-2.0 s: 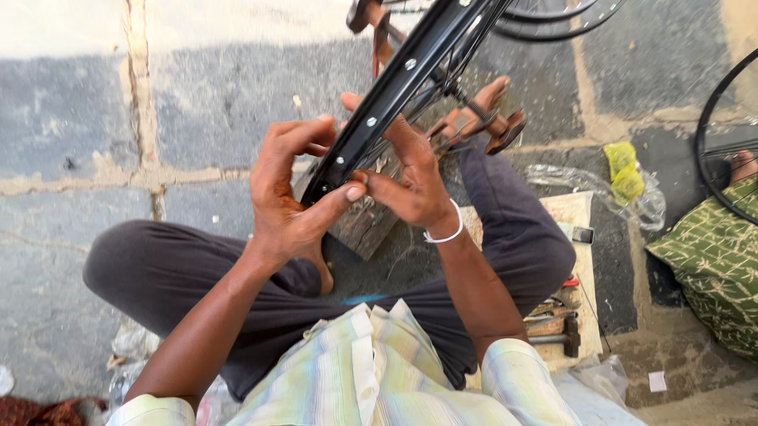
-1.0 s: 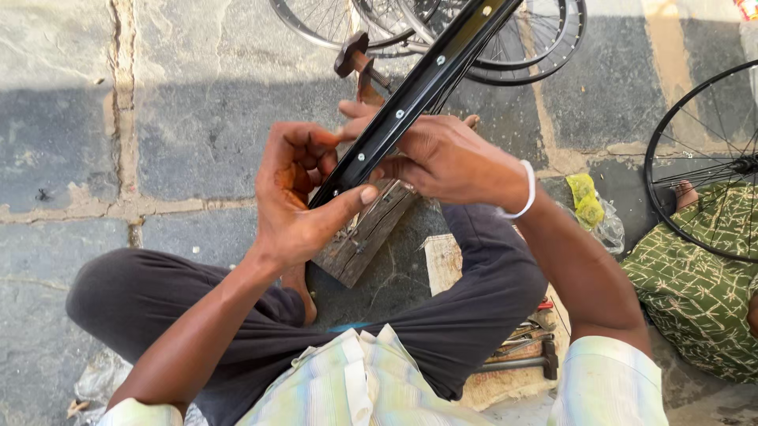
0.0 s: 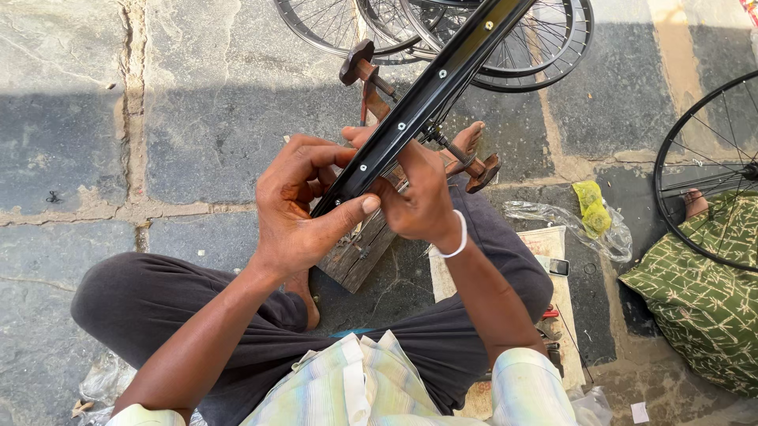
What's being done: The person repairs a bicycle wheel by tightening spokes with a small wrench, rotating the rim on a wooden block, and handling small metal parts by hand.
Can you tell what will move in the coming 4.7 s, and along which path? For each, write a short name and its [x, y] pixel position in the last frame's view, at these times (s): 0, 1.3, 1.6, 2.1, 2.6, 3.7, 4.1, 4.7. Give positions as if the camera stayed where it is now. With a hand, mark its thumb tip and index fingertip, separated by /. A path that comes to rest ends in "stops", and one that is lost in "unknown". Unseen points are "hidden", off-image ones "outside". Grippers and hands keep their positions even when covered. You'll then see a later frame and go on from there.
black bicycle wheel: [423, 99] [408, 100] [368, 134] [347, 172] [332, 179] [329, 182] [336, 175] [344, 172]
left hand: [373, 201]/[354, 156] [386, 182]/[365, 103] [313, 201]/[313, 168] [260, 212]/[268, 216] [291, 239]/[292, 233] [321, 240]/[312, 234] [318, 231]/[303, 228] [344, 210]/[328, 183]
right hand: [354, 181]/[358, 144] [383, 151]/[397, 115] [408, 187]/[410, 177] [354, 217]/[371, 241] [347, 210]/[368, 233] stops

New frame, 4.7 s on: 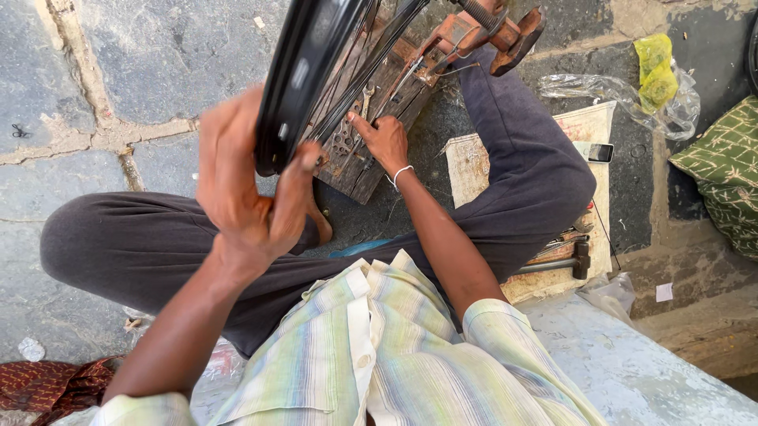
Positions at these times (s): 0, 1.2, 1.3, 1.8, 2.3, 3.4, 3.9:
black bicycle wheel: [320, 71] outside outside outside outside outside [311, 81]
small round spoke wrench: hidden hidden hidden hidden [308, 31] hidden [392, 122]
left hand: [312, 151]/[278, 113] [322, 160]/[248, 66] [326, 137]/[274, 65] [344, 110]/[287, 12] [319, 111]/[285, 44] [380, 107]/outside [187, 139]/[238, 131]
right hand: [348, 116]/[379, 138] [306, 133]/[295, 49] [322, 132]/[274, 28] [305, 92]/[339, 38] [301, 83]/[343, 12] [359, 91]/[370, 17] [388, 132]/[393, 128]

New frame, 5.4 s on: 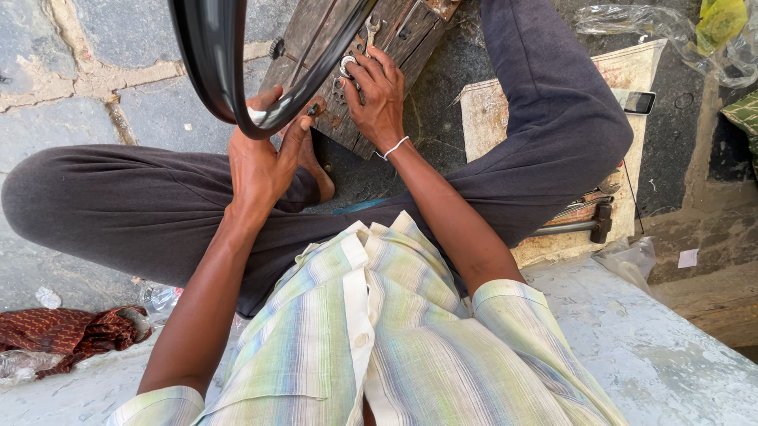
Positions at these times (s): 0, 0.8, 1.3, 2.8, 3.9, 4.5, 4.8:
black bicycle wheel: [255, 53] [261, 43] [264, 41] outside outside outside outside
small round spoke wrench: [348, 66] [350, 68] [348, 67] outside hidden hidden hidden
left hand: [312, 121]/[282, 91] [274, 107]/[144, 2] [296, 119]/[275, 96] [379, 105]/outside [383, 109]/outside [363, 123]/outside [361, 137]/outside
right hand: [345, 82]/[350, 66] [346, 81]/[352, 66] [346, 83]/[350, 66] [399, 4]/outside [358, 22]/outside [387, 78]/outside [350, 79]/outside

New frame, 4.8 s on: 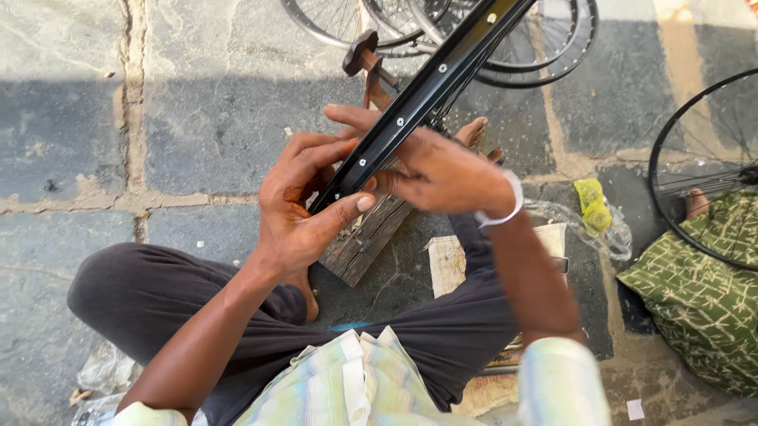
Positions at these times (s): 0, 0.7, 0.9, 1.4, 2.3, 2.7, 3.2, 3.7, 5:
black bicycle wheel: [420, 95] [411, 92] [414, 99] [426, 88] [432, 82] [432, 81] [434, 84] [432, 87] [417, 95]
left hand: [370, 202]/[354, 148] [365, 202]/[349, 141] [366, 212]/[349, 150] [379, 182]/[355, 115] [382, 183]/[359, 116] [388, 187]/[388, 113] [389, 179]/[360, 141] [391, 182]/[368, 134] [377, 190]/[354, 141]
right hand: [364, 183]/[334, 136] [375, 157]/[373, 138] [377, 166]/[379, 149] [379, 162]/[389, 120] [363, 147]/[393, 124] [377, 163]/[394, 136] [373, 128]/[387, 101] [396, 141]/[422, 125] [370, 167]/[364, 137]

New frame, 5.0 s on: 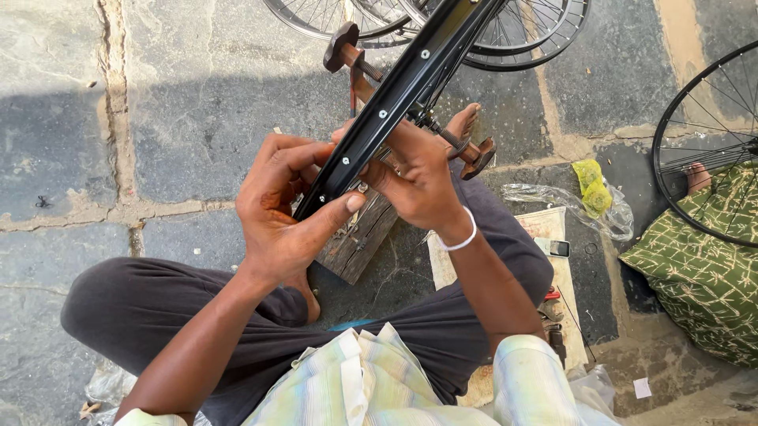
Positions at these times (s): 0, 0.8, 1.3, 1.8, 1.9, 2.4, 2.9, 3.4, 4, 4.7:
black bicycle wheel: [397, 95] [407, 102] [417, 100] [402, 98] [404, 95] [401, 97] [409, 94] [399, 130] [327, 176] [327, 176]
small round spoke wrench: hidden hidden hidden [346, 136] hidden hidden hidden [450, 162] [385, 233] [349, 208]
left hand: [361, 196]/[334, 146] [362, 208]/[338, 163] [367, 206]/[353, 139] [364, 192]/[330, 133] [362, 188]/[334, 128] [372, 186]/[349, 149] [377, 201]/[358, 125] [324, 196]/[326, 155] [236, 207]/[256, 216] [249, 210]/[262, 219]
right hand: [354, 171]/[346, 141] [366, 198]/[352, 162] [356, 185]/[375, 157] [341, 156]/[364, 132] [341, 183]/[366, 157] [360, 174]/[354, 137] [360, 193]/[378, 159] [446, 177]/[444, 174] [388, 235]/[382, 237] [344, 216]/[349, 208]

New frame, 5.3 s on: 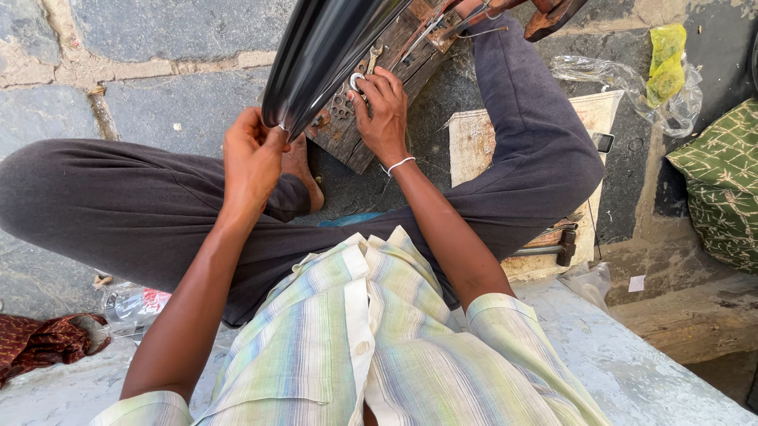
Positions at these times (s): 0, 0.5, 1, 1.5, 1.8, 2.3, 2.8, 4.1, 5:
black bicycle wheel: [326, 53] [324, 57] [325, 59] [326, 57] [320, 56] [324, 17] [320, 52] outside outside
left hand: [284, 123]/[285, 120] [301, 128]/[296, 116] [314, 136]/[299, 115] [322, 129]/[312, 112] [316, 127]/[308, 118] [321, 49]/outside [315, 125]/[298, 107] [381, 111]/[336, 2] [392, 124]/outside
right hand: [351, 93]/[357, 82] [351, 94]/[357, 83] [351, 95]/[357, 84] [351, 95]/[357, 83] [352, 94]/[357, 83] [354, 96]/[358, 85] [352, 90]/[357, 77] [368, 81]/outside [348, 45]/outside

